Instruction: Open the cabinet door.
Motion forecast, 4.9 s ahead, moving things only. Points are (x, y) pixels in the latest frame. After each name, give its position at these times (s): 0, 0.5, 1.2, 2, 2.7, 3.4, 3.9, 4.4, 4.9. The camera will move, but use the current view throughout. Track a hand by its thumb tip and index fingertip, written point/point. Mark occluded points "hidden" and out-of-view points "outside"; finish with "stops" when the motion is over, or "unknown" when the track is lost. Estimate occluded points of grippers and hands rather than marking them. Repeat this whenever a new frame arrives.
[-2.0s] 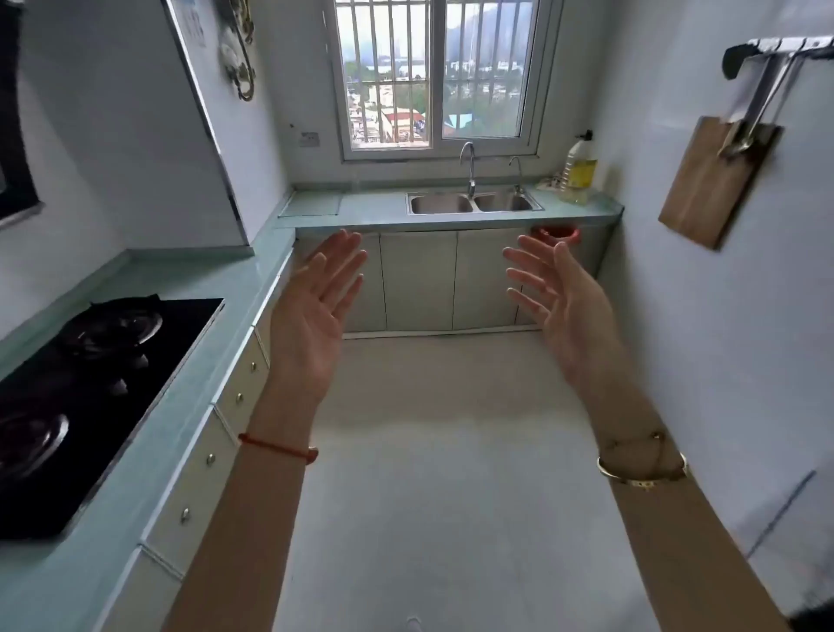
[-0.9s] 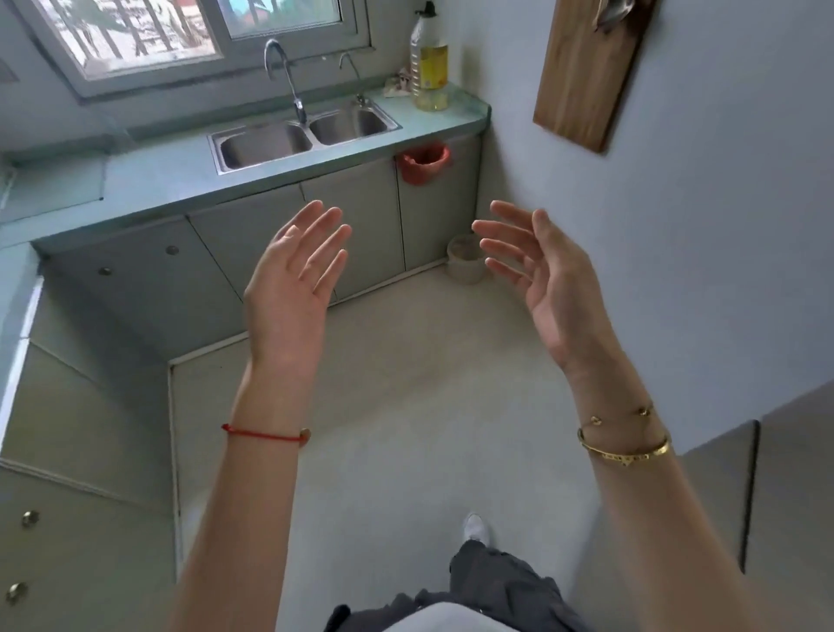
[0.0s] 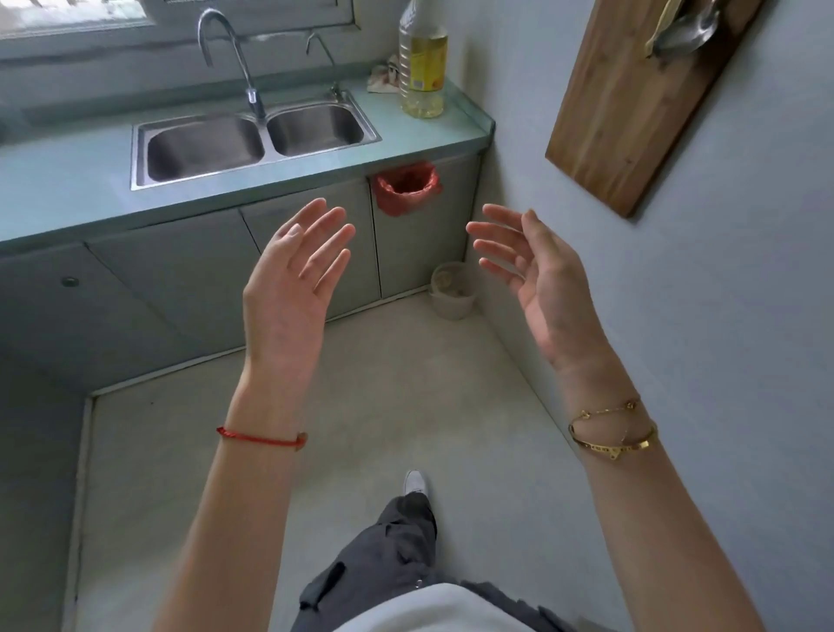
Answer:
left hand: (300, 235)/(325, 209) (319, 112)/(333, 102) (314, 65)/(311, 57) (277, 136)/(253, 130) (336, 130)/(306, 128) (392, 116)/(366, 115) (356, 139)/(328, 136) (280, 184)/(252, 184) (64, 217)/(36, 217)
right hand: (529, 216)/(485, 212) (471, 106)/(443, 111) (410, 39)/(387, 53) (298, 72)/(283, 93) (306, 73)/(301, 94) (342, 74)/(338, 97) (315, 89)/(310, 112) (257, 124)/(253, 143) (61, 149)/(56, 171)

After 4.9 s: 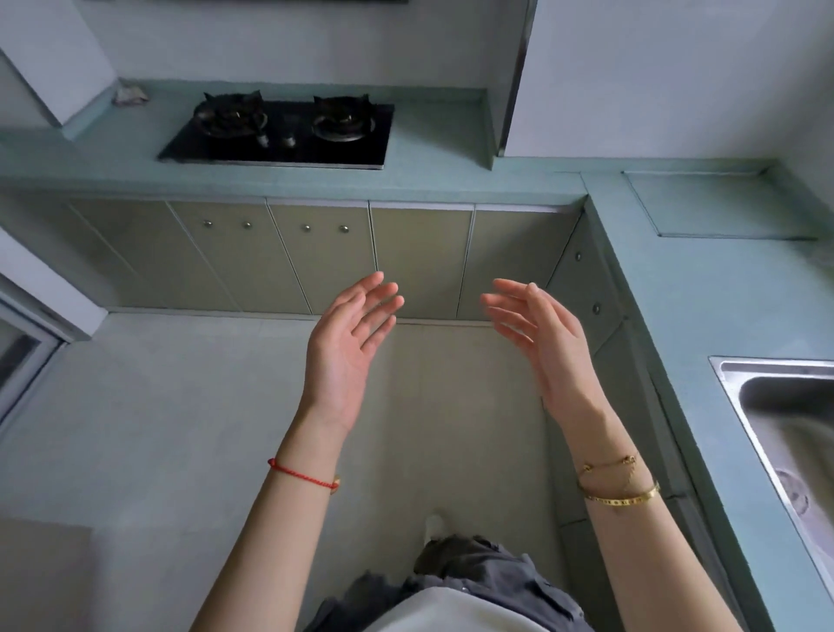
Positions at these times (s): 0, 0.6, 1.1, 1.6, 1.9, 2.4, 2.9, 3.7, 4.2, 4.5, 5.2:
olive-green cabinet door, left-hinged: (420, 262) (420, 262) (420, 262) (420, 262) (420, 262) (420, 262) (420, 262) (420, 262) (420, 261) (420, 267) (416, 283)
left hand: (361, 296)/(383, 277) (403, 218)/(414, 212) (409, 198)/(417, 198) (430, 226)/(438, 224) (433, 253)/(438, 250) (449, 232)/(451, 224) (456, 220)/(453, 211) (454, 219)/(453, 204) (453, 231)/(452, 214) (452, 237)/(450, 221) (452, 270)/(440, 258)
right hand: (529, 287)/(494, 286) (513, 214)/(492, 218) (489, 195)/(475, 197) (480, 233)/(471, 238) (477, 258)/(470, 261) (474, 240)/(467, 242) (476, 231)/(469, 232) (481, 218)/(476, 216) (475, 219)/(474, 214) (471, 223)/(469, 218) (450, 251)/(449, 248)

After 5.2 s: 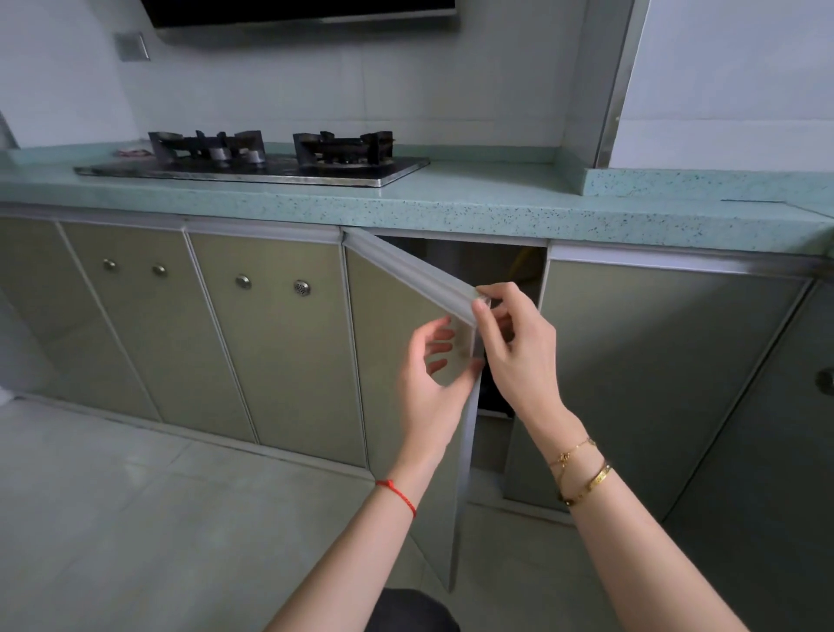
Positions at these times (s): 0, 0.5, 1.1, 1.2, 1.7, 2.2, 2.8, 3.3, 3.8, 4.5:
olive-green cabinet door, left-hinged: (408, 397) (380, 407) (300, 438) (293, 440) (281, 432) (331, 340) stops
olive-green cabinet door, right-hinged: (645, 388) (645, 388) (645, 388) (645, 388) (645, 388) (645, 388) (645, 388) (645, 388) (637, 404) (694, 453)
left hand: (484, 357)/(452, 320) (405, 375)/(380, 348) (233, 371)/(217, 347) (218, 368)/(202, 345) (195, 368)/(175, 339) (247, 374)/(235, 348) (508, 316)/(505, 293) (561, 298)/(536, 275) (560, 316)/(556, 309) (687, 421)/(697, 397)
right hand: (480, 301)/(479, 297) (390, 325)/(399, 322) (205, 336)/(215, 319) (190, 336)/(203, 317) (178, 335)/(172, 304) (307, 321)/(305, 293) (554, 296)/(562, 275) (571, 268)/(579, 243) (573, 286)/(584, 260) (722, 359)/(758, 338)

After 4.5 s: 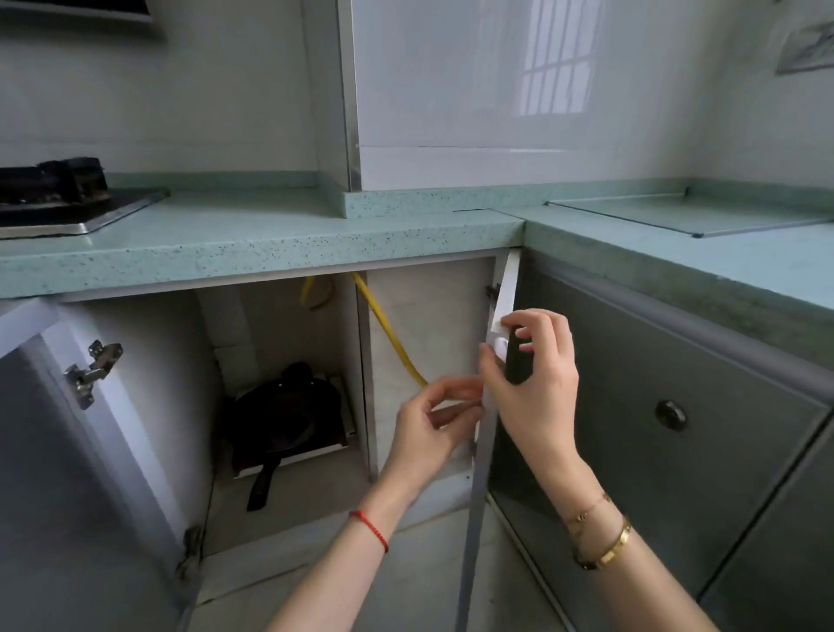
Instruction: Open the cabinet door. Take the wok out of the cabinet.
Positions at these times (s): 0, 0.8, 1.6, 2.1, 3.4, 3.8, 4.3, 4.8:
olive-green cabinet door, right-hinged: (493, 424) (550, 430) (534, 497) stops
black wok with long handle: (284, 417) (284, 417) (284, 417) (284, 417) (280, 411) (284, 409) (281, 415) (265, 413)
left hand: (480, 408)/(482, 385) (664, 431)/(651, 382) (590, 409)/(584, 370) (312, 399)/(313, 374) (257, 464)/(262, 477) (280, 460)/(291, 467) (280, 477)/(292, 481) (270, 501)/(281, 494)
right hand: (488, 349)/(505, 325) (700, 357)/(714, 327) (654, 356)/(651, 342) (396, 384)/(389, 385) (263, 470)/(254, 488) (285, 465)/(281, 481) (286, 472)/(279, 497) (276, 491)/(267, 519)

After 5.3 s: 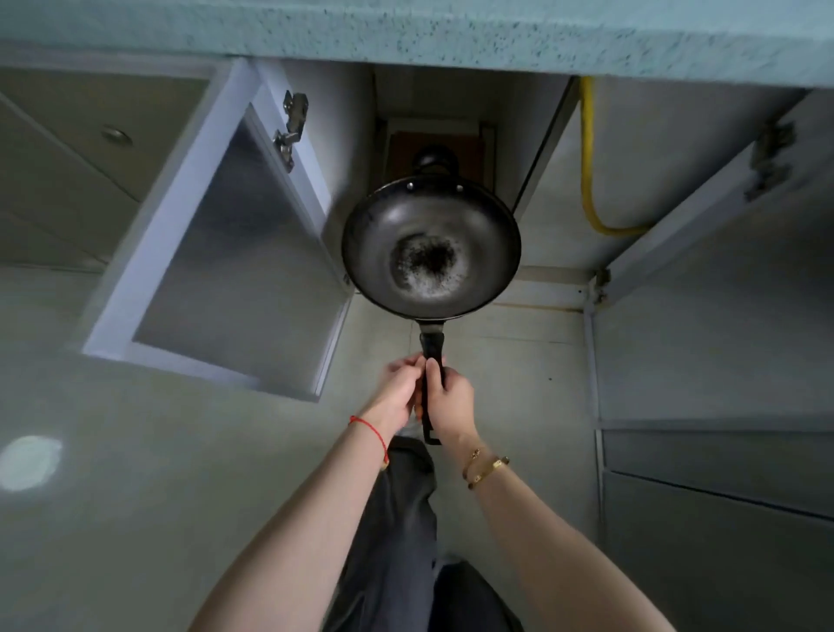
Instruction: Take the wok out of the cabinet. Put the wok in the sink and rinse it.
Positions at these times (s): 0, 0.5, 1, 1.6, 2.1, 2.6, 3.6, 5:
black wok with long handle: (431, 248) (429, 342) hidden hidden hidden hidden hidden hidden
left hand: (423, 366)/(440, 361) (423, 581)/(462, 591) unknown
right hand: (432, 361)/(421, 389) (440, 578)/outside outside unknown

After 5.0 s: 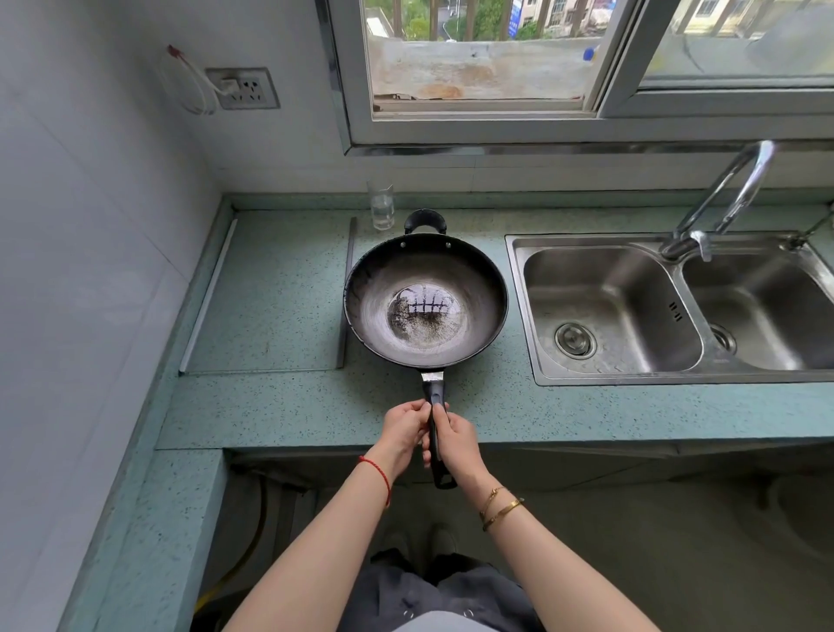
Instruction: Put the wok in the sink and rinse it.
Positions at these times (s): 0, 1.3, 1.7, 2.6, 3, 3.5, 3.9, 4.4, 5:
black wok with long handle: (426, 301) (426, 304) (426, 304) (426, 303) (424, 302) (424, 298) (490, 266) (622, 274) (655, 290)
left hand: (429, 410)/(438, 410) (370, 395)/(378, 391) (352, 421)/(361, 413) (431, 399)/(435, 411) (433, 407)/(433, 414) (433, 410)/(436, 415) (493, 382)/(496, 387) (625, 377)/(633, 377) (663, 387)/(678, 390)
right hand: (435, 405)/(424, 431) (504, 409)/(490, 412) (512, 421)/(498, 424) (433, 408)/(418, 423) (440, 406)/(421, 431) (443, 404)/(423, 436) (501, 380)/(483, 407) (640, 372)/(626, 399) (677, 382)/(669, 408)

